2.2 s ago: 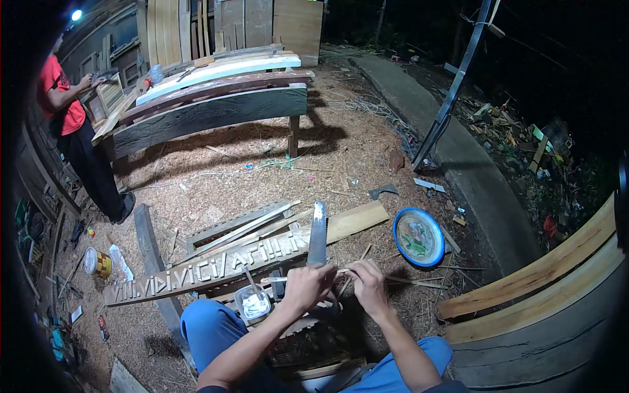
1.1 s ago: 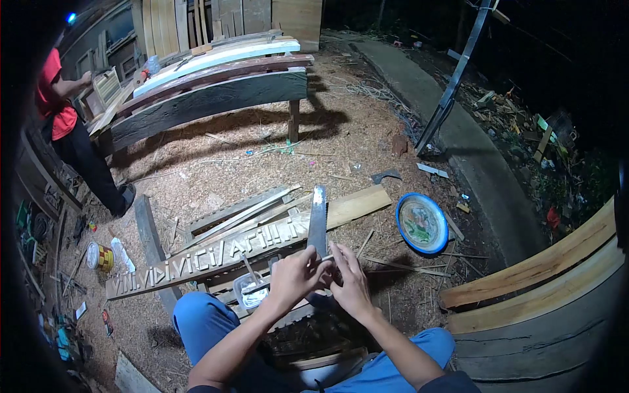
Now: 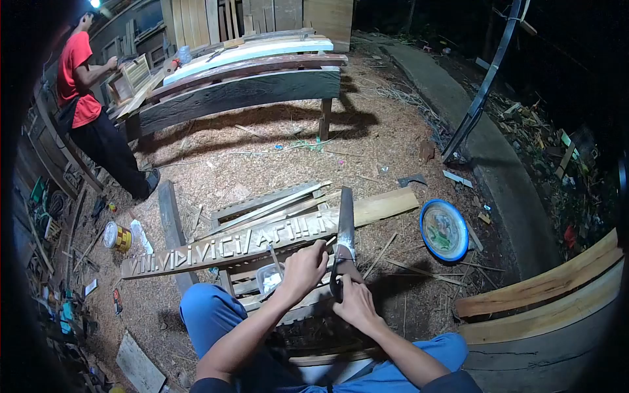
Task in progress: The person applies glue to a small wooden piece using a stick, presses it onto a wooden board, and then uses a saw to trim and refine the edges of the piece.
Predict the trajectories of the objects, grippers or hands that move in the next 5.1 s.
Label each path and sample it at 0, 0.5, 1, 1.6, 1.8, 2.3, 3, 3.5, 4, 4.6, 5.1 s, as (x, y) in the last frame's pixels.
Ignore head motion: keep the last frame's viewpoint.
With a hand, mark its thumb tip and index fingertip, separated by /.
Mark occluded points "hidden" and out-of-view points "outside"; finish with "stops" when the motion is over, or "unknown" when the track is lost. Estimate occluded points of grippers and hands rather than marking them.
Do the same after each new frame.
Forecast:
hand saw with wooden handle: (345, 246) (374, 240) (379, 239) (420, 263) (399, 266) (380, 268) (372, 276) stops
thin wooden strip: (300, 258) (301, 261) (313, 282) (326, 282) (332, 278) (327, 278) (325, 280) stops
left hand: (326, 250)/(323, 244) (331, 245)/(327, 242) (349, 268)/(343, 261) (351, 277)/(357, 265) (352, 278)/(357, 270) (347, 279)/(352, 272) (348, 276)/(354, 267) (354, 279)/(357, 270) stops
right hand: (337, 296)/(343, 282) (367, 264)/(367, 266) (384, 269)/(377, 279) (424, 270)/(419, 282) (406, 277)/(401, 288) (398, 282)/(392, 297) (386, 287)/(384, 303) (380, 287)/(386, 295) (381, 283)/(381, 273) (388, 280)/(384, 272) (381, 275)/(373, 268)

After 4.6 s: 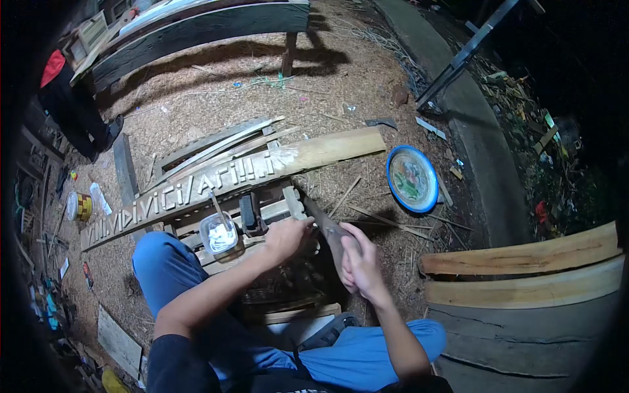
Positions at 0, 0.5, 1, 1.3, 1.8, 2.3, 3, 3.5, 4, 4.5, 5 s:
left hand: (306, 230)/(310, 221) (306, 228)/(309, 220) (309, 227)/(311, 219) (311, 228)/(311, 218) (308, 227)/(311, 218) (307, 227)/(310, 216) (304, 231)/(306, 221) (304, 230)/(308, 222) (301, 232)/(307, 222) (309, 235)/(311, 226) (302, 244)/(302, 218)
right hand: (344, 236)/(340, 225) (334, 231)/(324, 222) (341, 217)/(324, 215) (345, 216)/(326, 216) (345, 230)/(326, 228) (331, 234)/(331, 217) (331, 227)/(332, 216) (331, 231)/(327, 220) (340, 233)/(332, 225) (339, 237)/(334, 226) (335, 236)/(333, 221)

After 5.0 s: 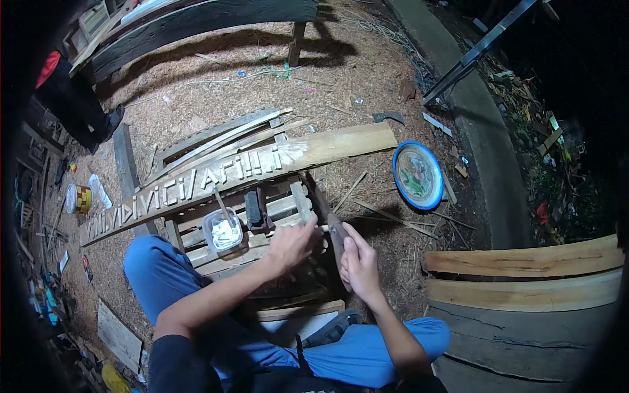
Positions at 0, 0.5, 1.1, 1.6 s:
left hand: (309, 242)/(310, 215) (307, 232)/(306, 208) (312, 229)/(306, 210) (316, 223)/(302, 215)

